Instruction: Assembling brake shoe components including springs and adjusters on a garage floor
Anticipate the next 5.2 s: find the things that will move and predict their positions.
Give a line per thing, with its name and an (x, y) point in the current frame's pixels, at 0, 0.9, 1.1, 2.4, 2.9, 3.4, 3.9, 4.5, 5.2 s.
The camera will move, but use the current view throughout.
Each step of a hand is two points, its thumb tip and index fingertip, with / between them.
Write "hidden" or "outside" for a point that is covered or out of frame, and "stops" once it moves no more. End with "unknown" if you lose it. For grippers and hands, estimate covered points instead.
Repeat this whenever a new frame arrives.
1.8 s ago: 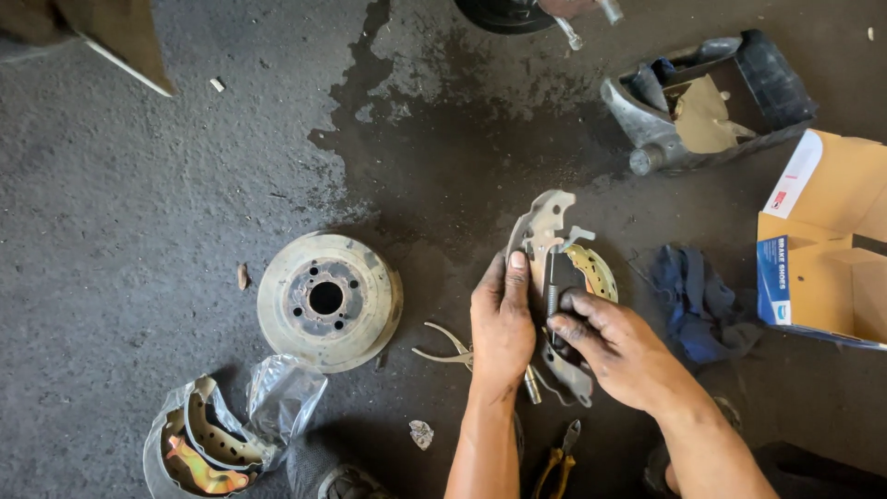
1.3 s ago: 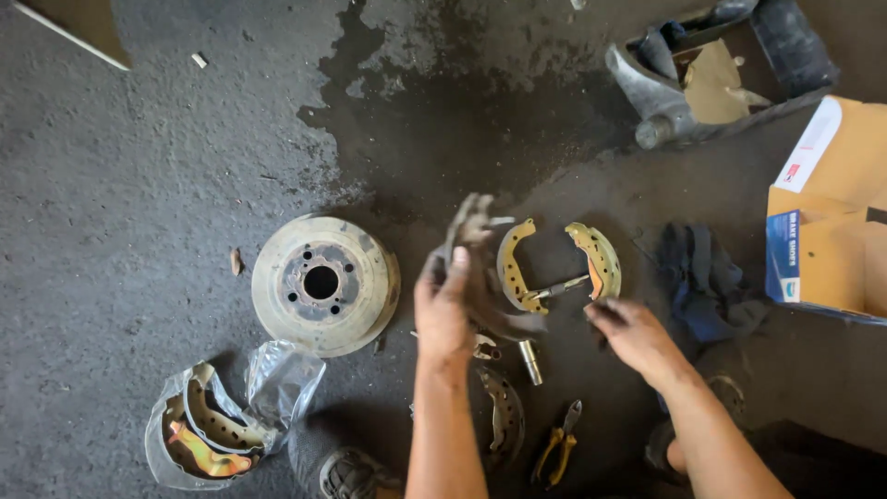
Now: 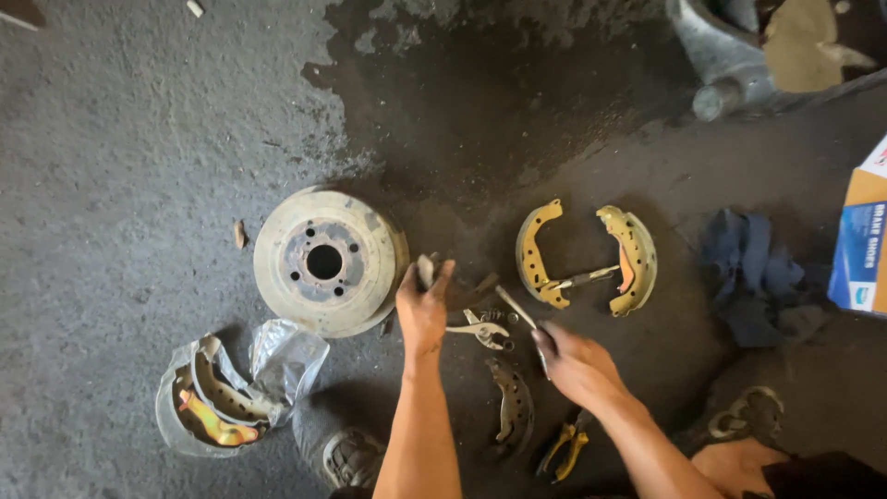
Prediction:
worn dark brake shoe with lever: (446, 288) (459, 279) (459, 279) (471, 272) (466, 263) (466, 259) (464, 260) (456, 261) (447, 263)
dark-handled screwdriver: (531, 324) (511, 316) (510, 317) (515, 313) (504, 309) (510, 311) (506, 310) (506, 309) (497, 308)
left hand: (451, 264)/(440, 262) (478, 263)/(463, 269) (479, 263)/(462, 268) (488, 253)/(460, 258) (489, 253)/(453, 245) (489, 251)/(470, 253) (486, 251)/(468, 254) (481, 249)/(451, 245) (466, 245)/(442, 250)
right hand: (541, 343)/(539, 333) (514, 316)/(511, 322) (516, 323)/(507, 324) (516, 305)/(523, 315) (511, 309)/(515, 322) (522, 323)/(522, 332) (526, 329)/(517, 330) (507, 314)/(521, 323) (495, 304)/(519, 329)

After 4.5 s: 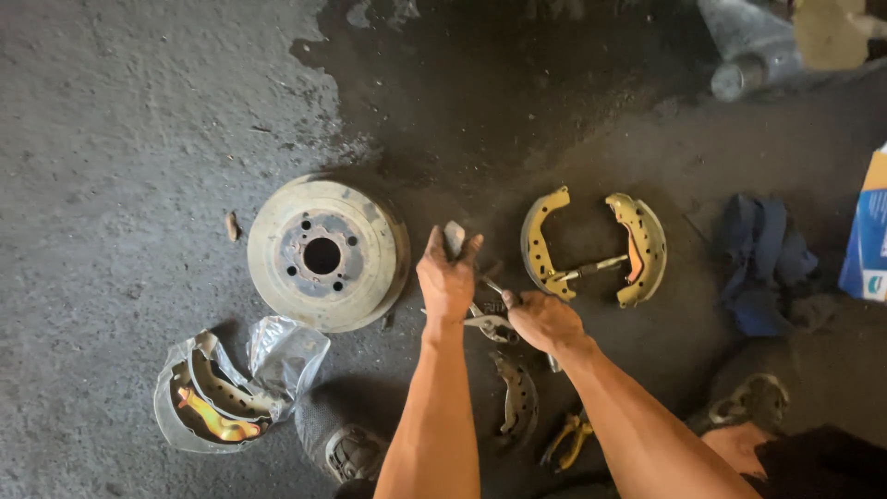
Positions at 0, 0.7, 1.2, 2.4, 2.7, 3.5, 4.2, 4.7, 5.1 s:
worn dark brake shoe with lever: (457, 252) (448, 254) (451, 240) (456, 272) (455, 275) (454, 280) (449, 278) stops
left hand: (484, 239)/(452, 234) (467, 236)/(442, 239) (471, 226)/(453, 231) (443, 228)/(430, 231) (440, 229)/(425, 231) (442, 233)/(430, 232) (436, 234)/(426, 240) stops
right hand: (510, 303)/(525, 310) (498, 295)/(522, 319) (500, 291)/(518, 319) (503, 306)/(521, 323) (502, 316)/(511, 335) (504, 323)/(517, 333) (504, 304)/(519, 333) (521, 318)/(533, 321) (513, 316)/(522, 328)

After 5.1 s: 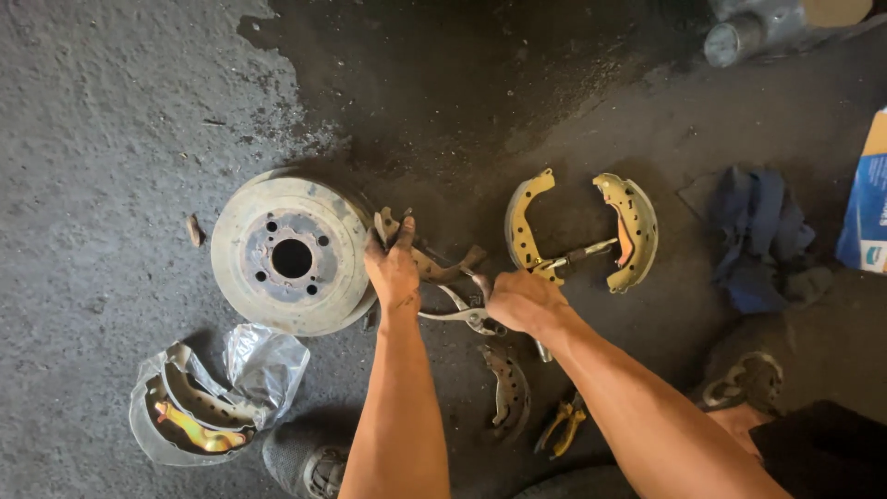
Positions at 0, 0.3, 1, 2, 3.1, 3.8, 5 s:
worn dark brake shoe with lever: (425, 263) (428, 263) (430, 262) (437, 273) (447, 271) (441, 298) (494, 304)
dark-handled screwdriver: (481, 281) (480, 282) (483, 282) (522, 304) (496, 289) (577, 343) hidden
left hand: (412, 215)/(401, 219) (414, 213)/(397, 216) (413, 207)/(391, 209) (434, 263)/(428, 248) (452, 261)/(439, 239) (432, 262)/(422, 260) (444, 211)/(473, 234)
right hand: (497, 300)/(507, 310) (486, 294)/(504, 309) (481, 284)/(504, 304) (529, 325)/(521, 296) (494, 323)/(495, 294) (602, 359)/(596, 331) (500, 280)/(497, 281)

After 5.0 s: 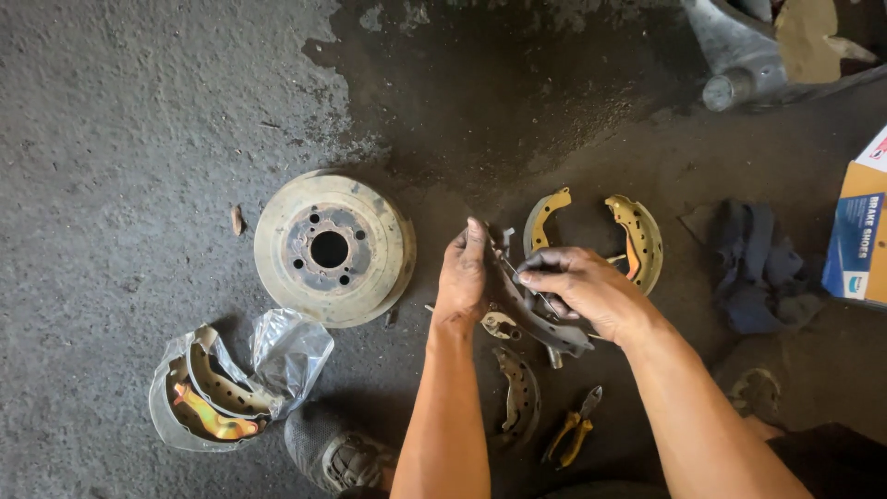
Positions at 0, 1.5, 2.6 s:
worn dark brake shoe with lever: (516, 305) (483, 302) (442, 344)
thin black coil spring: (538, 292) (559, 272) (512, 221)
left hand: (475, 219)/(498, 242) (442, 227)/(475, 243) (427, 269)/(437, 283)
right hand: (525, 279)/(521, 282) (540, 277)/(547, 274) (508, 223)/(509, 218)

